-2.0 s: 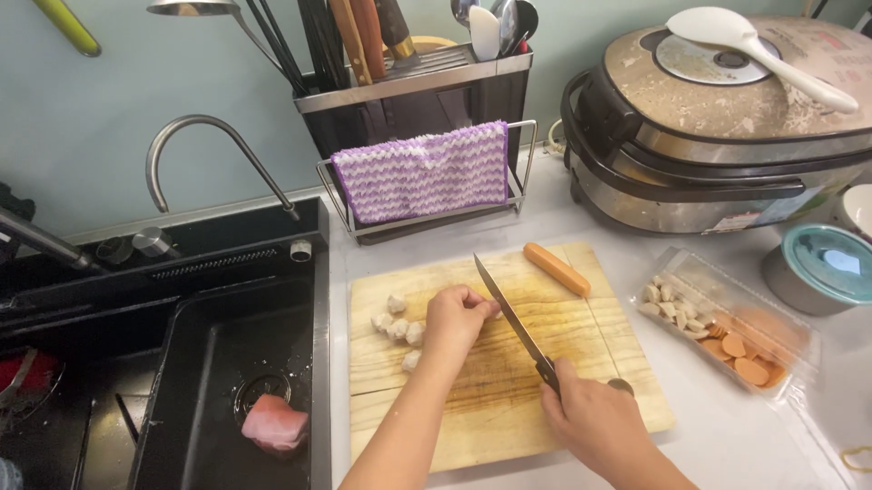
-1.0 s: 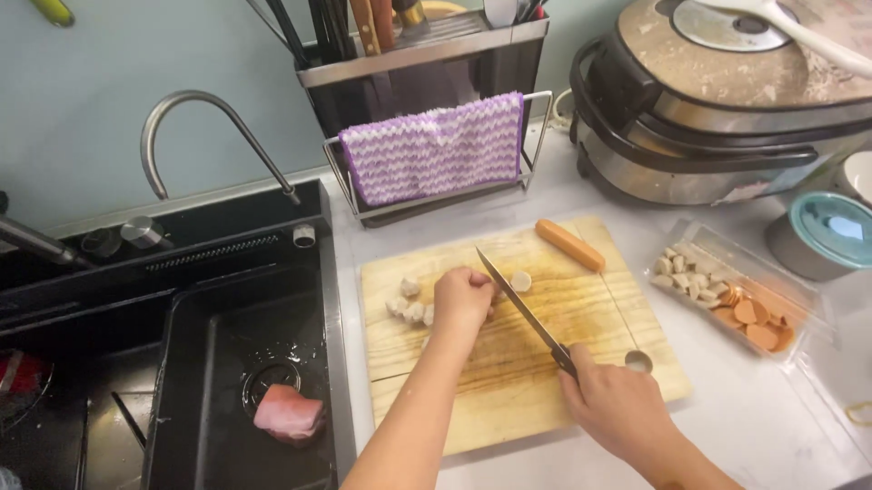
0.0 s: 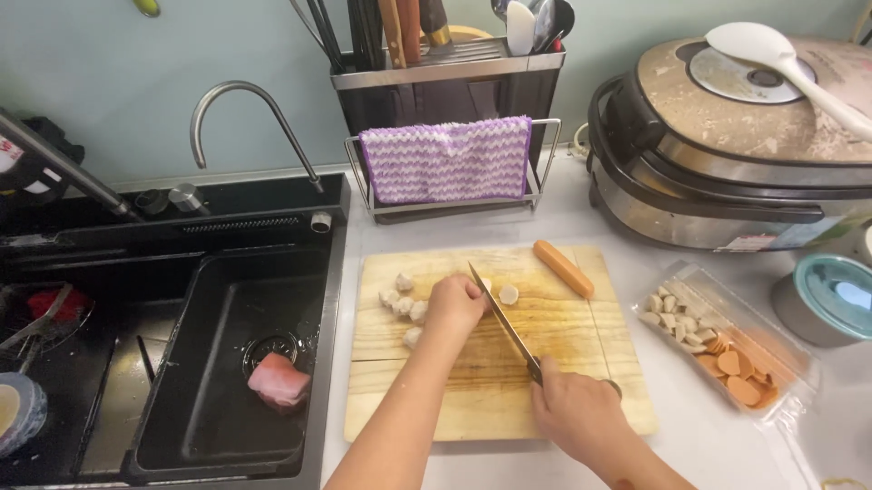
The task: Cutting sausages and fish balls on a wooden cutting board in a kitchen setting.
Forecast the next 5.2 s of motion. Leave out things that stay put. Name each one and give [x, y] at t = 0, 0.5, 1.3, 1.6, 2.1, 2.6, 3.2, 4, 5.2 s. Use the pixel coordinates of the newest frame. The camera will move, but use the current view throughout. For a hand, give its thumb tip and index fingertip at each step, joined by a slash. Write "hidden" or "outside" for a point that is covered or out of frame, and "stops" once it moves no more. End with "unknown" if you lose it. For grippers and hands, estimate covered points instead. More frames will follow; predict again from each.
kitchen knife with dark handle: [516, 340] [550, 323] [535, 325] [566, 337] [560, 315] [548, 303] [517, 271] stops
white fish ball: [488, 291] [503, 290] [511, 293] [486, 278] [486, 275] [489, 276] [474, 281] [491, 295] [645, 297]
clear plastic hinged food box: [722, 338] [722, 338] [722, 338] [722, 338] [722, 338] [722, 338] [722, 338] [722, 338] [747, 318]
left hand: [487, 301]/[477, 303] [499, 287]/[491, 276] [512, 294]/[500, 297] [499, 291]/[492, 264] [482, 278]/[480, 282] [478, 271]/[480, 277] [439, 238]/[443, 233] [477, 272]/[481, 273] [658, 298]/[655, 291]
right hand: [538, 385]/[553, 382] [566, 371]/[584, 374] [553, 373]/[569, 359] [582, 382]/[595, 398] [577, 358]/[599, 346] [547, 305]/[562, 284] [493, 295]/[500, 285] [511, 301]/[509, 292] [711, 322]/[702, 311]

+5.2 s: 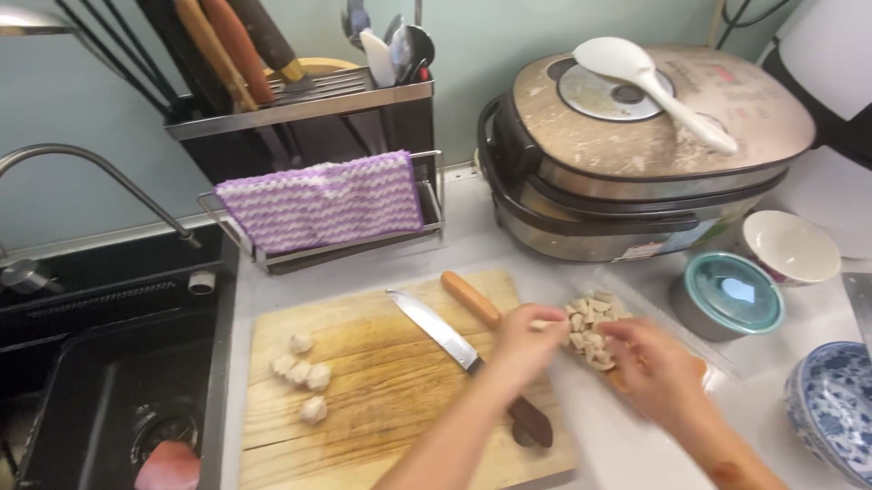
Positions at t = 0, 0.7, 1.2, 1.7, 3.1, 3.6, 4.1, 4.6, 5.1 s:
kitchen knife with dark handle: [466, 358] [466, 358] [450, 359] [435, 371] [417, 389] [420, 396] [458, 386] [456, 383] [479, 370]
white fish ball: [300, 343] [302, 344] [304, 344] [396, 349] [383, 357] [388, 355] [409, 359] [409, 361] [442, 353]
clear plastic hinged food box: [638, 340] [599, 369] stops
left hand: [561, 323]/[559, 314] [357, 329]/[354, 303] [312, 356]/[314, 339] [394, 353]/[389, 351] [378, 348]/[375, 358] [380, 354]/[373, 357] [421, 356]/[406, 354] [422, 357]/[410, 355] [460, 369]/[434, 337]
right hand: [611, 343]/[601, 332] [534, 338]/[532, 315] [476, 401]/[488, 380] [449, 420]/[468, 415] [435, 436]/[453, 418] [441, 445]/[457, 429] [481, 439]/[499, 425] [477, 433]/[498, 425] [486, 408]/[509, 421]

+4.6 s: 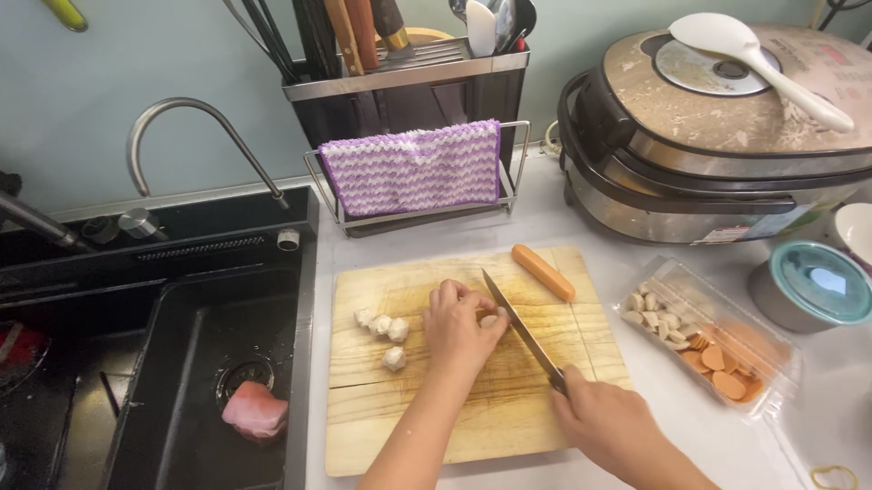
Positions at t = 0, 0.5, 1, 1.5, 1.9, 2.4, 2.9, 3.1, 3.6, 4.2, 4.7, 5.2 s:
kitchen knife with dark handle: [534, 347] [567, 332] [585, 316] [671, 289] [710, 280] [541, 311] [528, 333] [517, 340] [495, 341] [499, 349] [485, 344] [519, 340]
white fish ball: [490, 321] [524, 316] [527, 301] [625, 295] [678, 289] hidden hidden hidden hidden hidden hidden hidden
white fish ball: [364, 317] [364, 317] [364, 317] [364, 317] [364, 317] [363, 318] [471, 305] [471, 305] [469, 307] [459, 309] [458, 311] [474, 304]
clear plastic hinged food box: [708, 335] [708, 335] [708, 335] [740, 308] [735, 321] [698, 332] stops
left hand: [503, 319]/[492, 316] [542, 332]/[516, 300] [518, 304]/[512, 295] [631, 299]/[618, 292] [681, 319]/[681, 300] [365, 331]/[375, 315] [478, 312]/[466, 302] [472, 309]/[465, 304] [468, 309]/[467, 313] [455, 307]/[450, 309] [453, 308]/[447, 316] [478, 304]/[463, 304]
right hand: [556, 394]/[575, 390] [575, 367]/[595, 382] [584, 348]/[607, 370] [684, 327]/[707, 323] [715, 318]/[749, 321] [553, 346]/[576, 344] [540, 373]/[560, 372] [534, 387]/[553, 383] [512, 380]/[530, 379] [518, 393]/[537, 389] [500, 382]/[519, 384] [539, 384]/[560, 380]

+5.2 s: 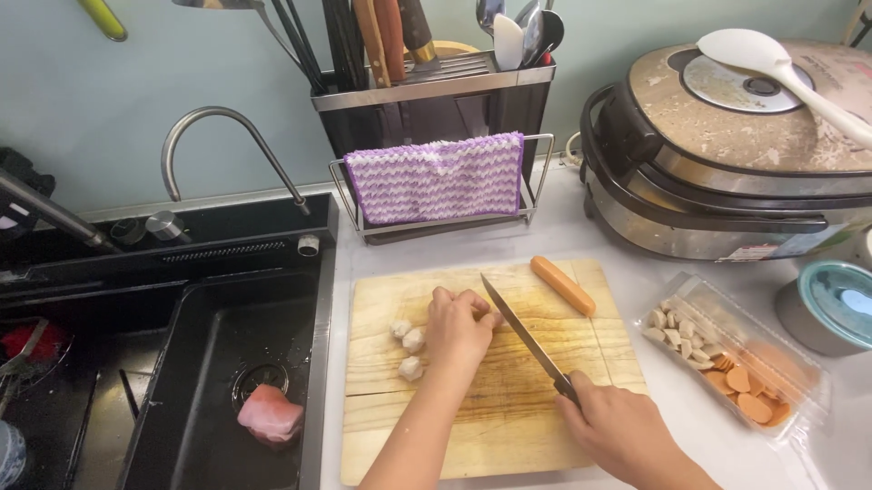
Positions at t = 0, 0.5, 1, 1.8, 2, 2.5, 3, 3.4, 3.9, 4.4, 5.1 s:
kitchen knife with dark handle: [540, 354] [531, 351] [586, 337] [713, 295] [752, 290] [807, 280] [780, 292] [727, 314] [555, 341] [553, 338] [521, 353]
white fish ball: [496, 316] [503, 311] [551, 335] [576, 325] [678, 312] hidden hidden hidden hidden hidden hidden
white fish ball: [402, 328] [402, 328] [402, 328] [402, 328] [402, 328] [402, 328] [402, 328] [415, 323] [430, 316] [489, 317] [492, 324]
clear plastic hinged food box: [729, 355] [729, 355] [729, 355] [759, 348] [776, 347] [797, 346] [781, 355] [778, 356] [733, 355] stops
left hand: [499, 316]/[484, 315] [499, 318]/[489, 318] [548, 334]/[544, 319] [561, 337]/[566, 331] [647, 328]/[655, 318] [760, 346]/[773, 319] [748, 329]/[756, 291] [493, 274]/[497, 265] [437, 325]/[438, 311] [493, 320]/[485, 300] [496, 325]/[487, 328]
right hand: [561, 399]/[582, 396] [550, 393]/[569, 393] [595, 373]/[614, 394] [723, 337]/[737, 344] [767, 326]/[784, 333] [826, 318]/[841, 329] [792, 332]/[790, 332] [752, 346]/[752, 331] [574, 373]/[587, 381] [556, 379]/[577, 398] [538, 399]/[560, 403]

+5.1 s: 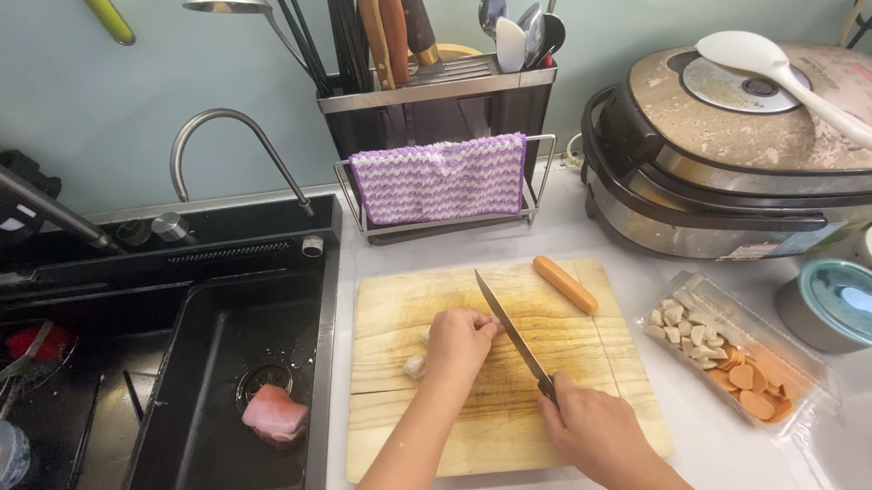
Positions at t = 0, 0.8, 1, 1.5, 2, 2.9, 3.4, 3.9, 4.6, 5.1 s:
kitchen knife with dark handle: [526, 354] [519, 359] [517, 360] [549, 371] [546, 363] [591, 345] [602, 345] [796, 307] [616, 350] [536, 356]
white fish ball: [497, 325] [490, 323] [490, 326] [486, 323] [500, 329] [532, 328] [530, 320] [722, 327] hidden hidden
white fish ball: [426, 335] [426, 335] [426, 335] [426, 335] [426, 335] [426, 335] [426, 335] [426, 335] [425, 335] [473, 322]
clear plastic hinged food box: [733, 353] [733, 353] [733, 353] [733, 353] [733, 353] [733, 353] [733, 353] [757, 356] [729, 353] [729, 353]
left hand: [502, 326]/[492, 329] [475, 318]/[474, 326] [483, 322]/[476, 332] [482, 322]/[471, 315] [508, 329]/[494, 329] [540, 346]/[533, 329] [543, 286]/[552, 286] [748, 377]/[770, 340] [439, 340]/[426, 305] [484, 328]/[464, 320]
right hand: [544, 399]/[565, 404] [539, 404]/[559, 403] [536, 405]/[556, 406] [573, 415]/[590, 415] [569, 411]/[592, 411] [601, 379]/[619, 403] [613, 375]/[617, 393] [805, 346]/[816, 370] [640, 383]/[644, 382] [550, 395]/[571, 416]

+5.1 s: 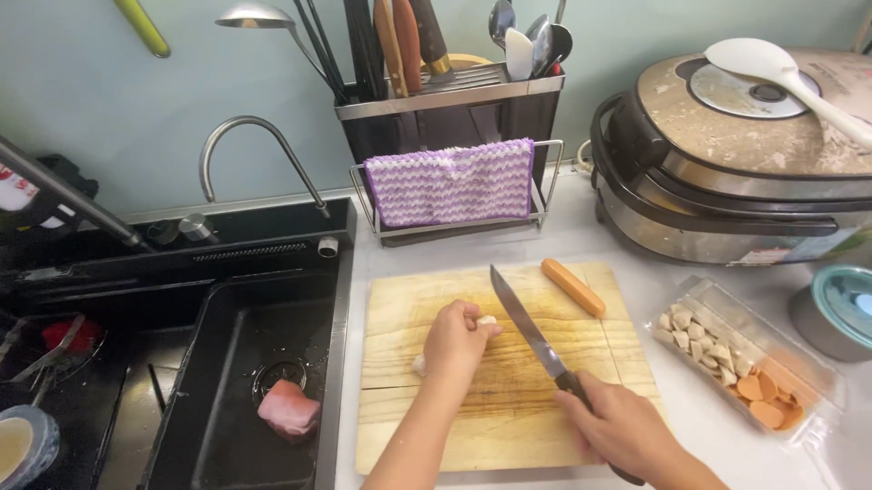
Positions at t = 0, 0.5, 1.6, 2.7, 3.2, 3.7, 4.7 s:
kitchen knife with dark handle: [548, 357] [522, 362] [510, 372] [552, 372] [543, 372] [548, 379] [781, 304]
white fish ball: [486, 323] [489, 329] [484, 334] [501, 348] [510, 333] [514, 340] [704, 334]
left hand: [497, 328]/[477, 320] [491, 325]/[483, 337] [478, 335]/[470, 337] [505, 349]/[483, 346] [507, 337]/[491, 338] [503, 338]/[489, 342] [696, 339]/[711, 335]
right hand: [561, 394]/[582, 416] [535, 407]/[559, 413] [526, 416]/[544, 411] [563, 409]/[585, 429] [565, 419]/[588, 420] [574, 426]/[589, 420] [797, 346]/[818, 360]

